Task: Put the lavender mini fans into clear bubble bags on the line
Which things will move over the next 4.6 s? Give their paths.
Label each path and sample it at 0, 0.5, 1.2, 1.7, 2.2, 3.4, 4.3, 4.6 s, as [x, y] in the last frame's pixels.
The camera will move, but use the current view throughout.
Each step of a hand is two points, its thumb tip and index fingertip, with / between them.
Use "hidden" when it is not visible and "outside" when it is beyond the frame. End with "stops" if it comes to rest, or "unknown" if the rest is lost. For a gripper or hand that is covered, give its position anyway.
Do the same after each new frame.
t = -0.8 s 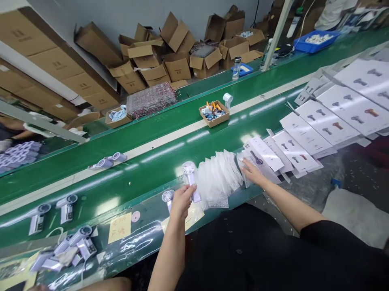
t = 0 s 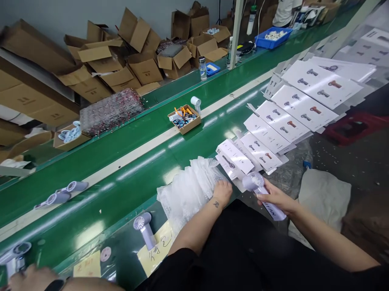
lavender mini fan: [263, 195] [250, 215] [237, 221] [241, 220] [246, 225] [241, 216] [172, 182] hidden
clear bubble bag: [221, 179] [225, 187] [210, 193] [222, 191] [230, 195] [239, 205] [167, 181] hidden
small white product box: hidden hidden hidden hidden hidden hidden [220, 144] [195, 134]
left hand: [232, 191]/[233, 189] [224, 186]/[225, 185] [213, 207]/[217, 205] [227, 210]/[232, 210] [234, 206]/[237, 198] [227, 202]/[224, 195] [155, 181]/[156, 180] unknown
right hand: [259, 194]/[253, 177] [249, 202]/[238, 199] [233, 203]/[230, 199] [238, 199]/[237, 197] [240, 205]/[239, 201] [251, 203]/[251, 198] [225, 146]/[220, 148] [193, 126]/[193, 127]

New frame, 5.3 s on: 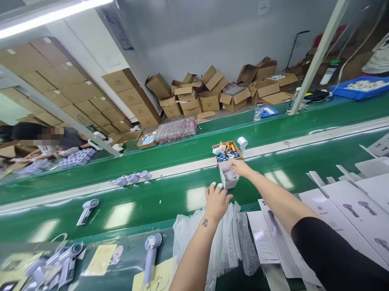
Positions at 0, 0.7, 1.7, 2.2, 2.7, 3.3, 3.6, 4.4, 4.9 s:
lavender mini fan: [151, 255] [152, 250] outside outside outside outside outside [213, 182] [226, 166]
clear bubble bag: hidden hidden [247, 254] [246, 278] outside outside outside [210, 183] [227, 164]
small white product box: [229, 174] [242, 171] stops
left hand: [227, 195]/[224, 191] [154, 261]/[153, 269] [250, 257]/[253, 261] outside outside outside outside/[200, 277] [206, 187]/[204, 183] [224, 172]/[223, 169]
right hand: [230, 167]/[230, 169] [204, 224]/[207, 223] outside/[265, 286] outside outside outside [259, 264]/[258, 265] [231, 179]/[224, 171] [228, 185]/[225, 171]

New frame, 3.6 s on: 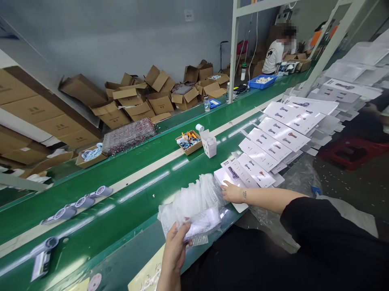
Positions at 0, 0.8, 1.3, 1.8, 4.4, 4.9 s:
lavender mini fan: [201, 224] [181, 147] [190, 138] hidden hidden hidden
clear bubble bag: [199, 225] [179, 157] [190, 144] hidden hidden hidden
pile of clear bubble bags: [190, 204] [190, 204] [190, 204] [190, 204] [190, 204] [193, 211]
small white product box: hidden [195, 159] [195, 156] [195, 150] [207, 147] [207, 147]
small white product box: hidden hidden hidden hidden [274, 91] [216, 180]
left hand: [190, 222]/[189, 219] [176, 160]/[174, 160] [190, 150]/[189, 149] [208, 168]/[207, 165] unknown
right hand: [227, 198]/[227, 199] [196, 154]/[190, 151] [195, 160]/[191, 151] [200, 154]/[194, 146] [282, 101]/[282, 90] [222, 191]/[223, 183]

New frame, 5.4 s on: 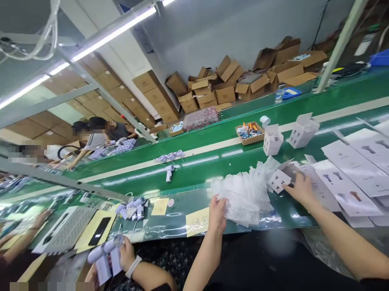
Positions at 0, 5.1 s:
left hand: [226, 199]/[222, 194] [219, 233]/[218, 235]
right hand: [283, 183]/[294, 174] [239, 192]/[239, 189]

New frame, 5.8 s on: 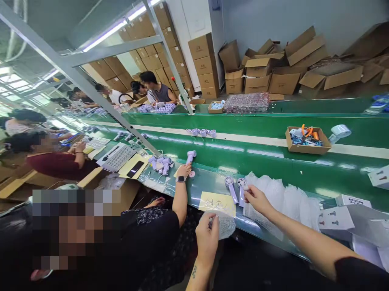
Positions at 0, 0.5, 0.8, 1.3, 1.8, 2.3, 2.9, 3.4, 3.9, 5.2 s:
lavender mini fan: [232, 189] [226, 183] [231, 192] [231, 226] [232, 237] [243, 238] [254, 228] [261, 227] [268, 226] [271, 231]
clear bubble bag: [222, 225] [219, 221] [218, 214] [218, 220] [209, 209] [213, 214] [238, 205] [239, 217] [267, 227] [271, 231]
left hand: [217, 216]/[218, 215] [214, 215]/[215, 218] [211, 207]/[213, 209] [212, 210]/[215, 210] [216, 215]/[220, 215] [220, 236]/[223, 228] [234, 223]/[237, 223] [248, 227]/[252, 224] [259, 224]/[259, 225] [282, 242]/[279, 206]
right hand: [243, 192]/[242, 192] [225, 188]/[227, 178] [226, 191]/[226, 184] [226, 219]/[226, 207] [225, 228]/[222, 220] [233, 229]/[234, 219] [247, 219]/[251, 213] unknown

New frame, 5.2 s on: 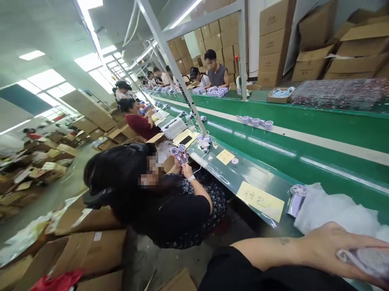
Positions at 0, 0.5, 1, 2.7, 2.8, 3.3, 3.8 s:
lavender mini fan: [368, 262] [337, 251] [359, 236] hidden hidden hidden hidden
lavender mini fan: [296, 200] [296, 200] [296, 200] [296, 200] [296, 200] [296, 200] [300, 193]
clear bubble bag: [365, 262] [335, 248] [359, 236] hidden hidden hidden hidden
left hand: [385, 284]/outside [339, 224]/[333, 221] [336, 204]/[337, 202] outside [386, 273]/[375, 240] [360, 277]/[359, 251] [304, 202]/[297, 199]

